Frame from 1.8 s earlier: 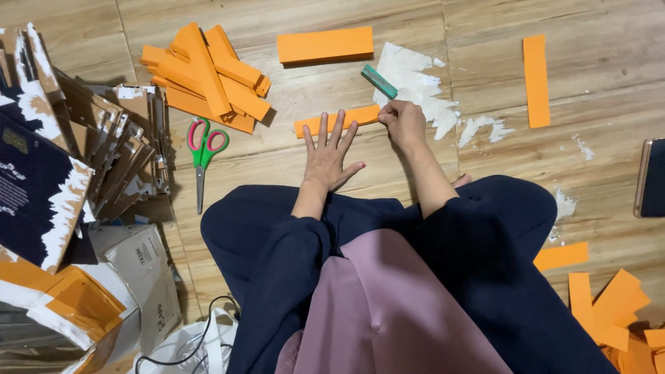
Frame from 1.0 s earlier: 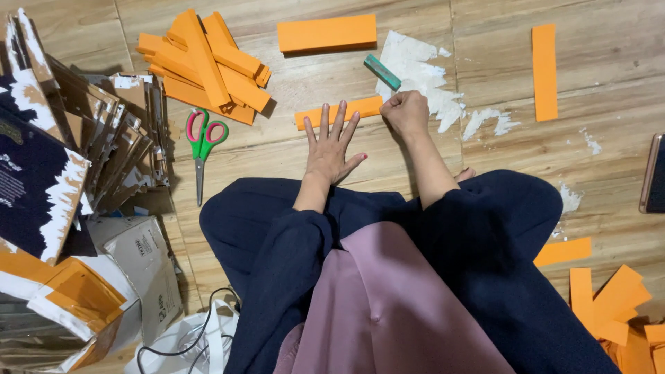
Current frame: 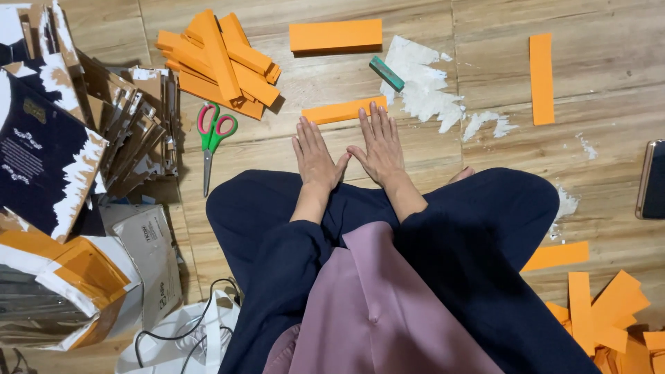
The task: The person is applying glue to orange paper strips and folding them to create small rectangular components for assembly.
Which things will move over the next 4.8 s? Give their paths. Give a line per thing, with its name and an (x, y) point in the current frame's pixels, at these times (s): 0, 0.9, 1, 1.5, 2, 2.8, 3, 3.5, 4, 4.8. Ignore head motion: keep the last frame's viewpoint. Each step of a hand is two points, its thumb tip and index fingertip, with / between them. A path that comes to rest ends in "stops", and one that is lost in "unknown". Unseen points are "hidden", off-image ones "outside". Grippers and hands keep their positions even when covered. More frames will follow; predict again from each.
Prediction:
orange paper strip: (344, 110) (345, 111) (343, 112) (345, 112) (341, 91) (340, 104) stops
small green block: (387, 74) (387, 74) (387, 74) (387, 74) (387, 74) (392, 68) (388, 70) (411, 81) (430, 86) (414, 79)
left hand: (350, 155)/(313, 123) (308, 129)/(306, 130) (301, 119)/(301, 114) (328, 127)/(328, 113) (329, 92)/(329, 60) (354, 124)/(348, 93) stops
right hand: (346, 147)/(362, 110) (347, 148)/(363, 111) (346, 148)/(361, 111) (360, 129)/(365, 109) (356, 127)/(356, 117) (412, 64)/(410, 62) (411, 67)/(405, 64) (425, 61)/(399, 52) (441, 53)/(426, 66) (438, 52)/(412, 55)

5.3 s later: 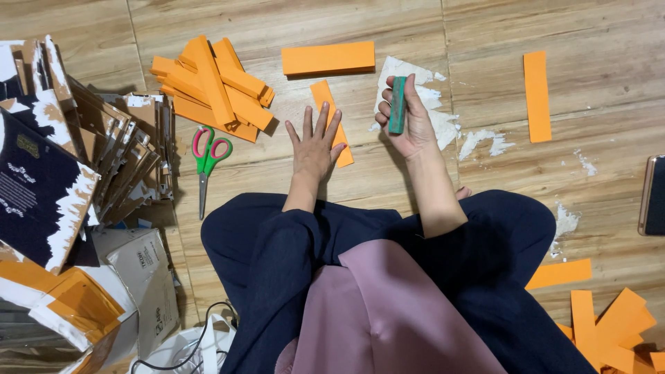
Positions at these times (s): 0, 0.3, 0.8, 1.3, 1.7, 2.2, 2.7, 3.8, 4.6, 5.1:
orange paper strip: (331, 123) (331, 123) (333, 123) (335, 126) (337, 128) (339, 125) (340, 126) (341, 126) (334, 130) (346, 139)
small green block: (397, 105) (388, 101) (401, 95) (401, 93) (373, 123) (344, 110) (342, 110) (344, 96) (422, 147) (415, 151)
right hand: (414, 77)/(392, 80) (412, 87)/(399, 96) (423, 93)/(408, 101) (410, 91)/(411, 96) (371, 127)/(369, 117) (339, 109)/(340, 104) (344, 109)/(342, 108) (345, 102)/(345, 94) (385, 169)/(385, 150) (383, 156)/(377, 150)

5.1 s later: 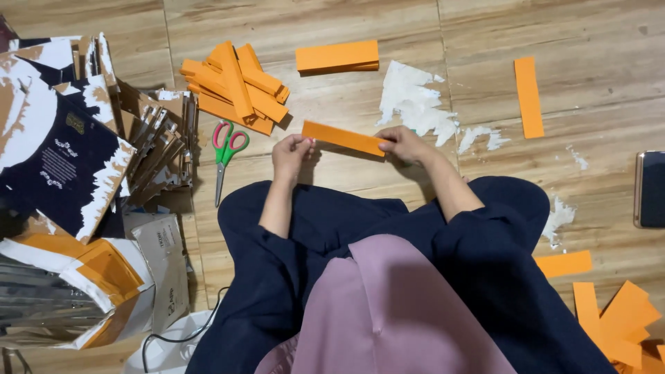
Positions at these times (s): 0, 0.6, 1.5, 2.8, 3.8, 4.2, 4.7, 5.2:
orange paper strip: (345, 138) (346, 141) (218, 72) (226, 89) stops
orange paper strip: (337, 55) (337, 55) (337, 55) (315, 54) (329, 142) (325, 158) stops
left hand: (308, 141)/(309, 138) (308, 142)/(307, 139) (262, 122)/(248, 98) (274, 123)/(268, 109) (296, 144)/(297, 140) (338, 158)/(337, 149) stops
right hand: (378, 148)/(373, 144) (377, 139)/(375, 130) (342, 70)/(340, 58) (339, 65)/(345, 63) (368, 138)/(368, 138) (353, 157)/(356, 153) (338, 162)/(342, 146) (340, 163)/(342, 144)

